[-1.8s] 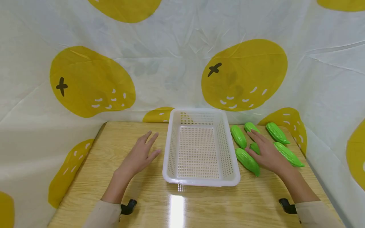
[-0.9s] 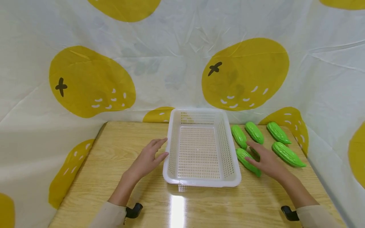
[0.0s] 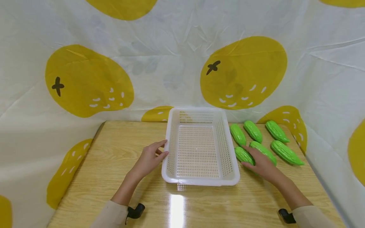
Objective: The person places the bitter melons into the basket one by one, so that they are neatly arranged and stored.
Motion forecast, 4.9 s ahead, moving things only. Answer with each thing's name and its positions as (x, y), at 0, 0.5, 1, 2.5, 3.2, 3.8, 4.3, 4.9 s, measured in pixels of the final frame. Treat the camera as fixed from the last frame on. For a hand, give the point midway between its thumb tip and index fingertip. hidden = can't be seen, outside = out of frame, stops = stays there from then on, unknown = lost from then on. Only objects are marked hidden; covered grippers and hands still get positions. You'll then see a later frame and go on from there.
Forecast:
green bitter melon: (246, 159) (246, 158) (247, 157) (240, 132) (220, 130) (208, 131) (198, 138) (190, 149)
right hand: (247, 155) (247, 155) (247, 154) (242, 130) (221, 130) (209, 132) (198, 139) (191, 151)

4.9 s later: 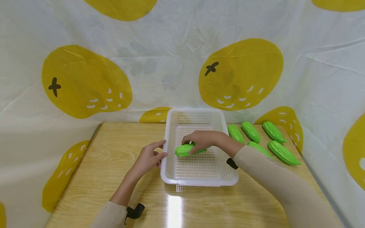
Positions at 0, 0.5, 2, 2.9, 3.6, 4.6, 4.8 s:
green bitter melon: (189, 150) (186, 157) (187, 173) stops
right hand: (190, 152) (186, 158) (188, 174) (187, 174) (187, 175) (187, 175) (187, 172)

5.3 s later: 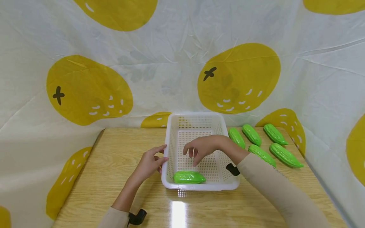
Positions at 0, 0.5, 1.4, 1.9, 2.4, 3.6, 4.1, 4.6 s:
green bitter melon: (263, 156) (263, 156) (263, 156) (263, 156) (262, 157) (261, 155) (263, 150) (259, 139)
right hand: (193, 162) (207, 143) (247, 137) (259, 143) (264, 149) (262, 154) (265, 149) (261, 139)

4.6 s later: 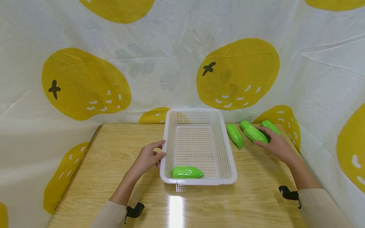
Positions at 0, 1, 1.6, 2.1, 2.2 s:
green bitter melon: (257, 135) (232, 121) (215, 120) (202, 121) (200, 122)
right hand: (258, 135) (235, 121) (217, 121) (203, 123) (201, 123)

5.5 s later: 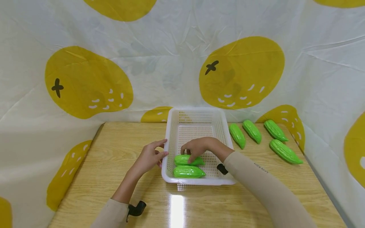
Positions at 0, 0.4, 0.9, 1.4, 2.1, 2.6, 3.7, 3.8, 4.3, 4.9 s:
right hand: (189, 162) (188, 161) (187, 161) (187, 161) (192, 152) (198, 142) (243, 130) (249, 130) (269, 131) (280, 141)

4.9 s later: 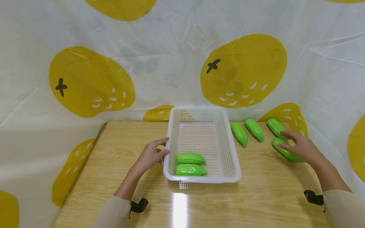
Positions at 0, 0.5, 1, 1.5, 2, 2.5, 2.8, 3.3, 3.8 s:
green bitter melon: (287, 151) (285, 149) (285, 148) (285, 148) (288, 143) (279, 135) (270, 129) (251, 122) (230, 115)
right hand: (283, 140) (288, 146) (288, 148) (289, 149) (292, 144) (282, 134) (271, 130) (252, 122) (233, 116)

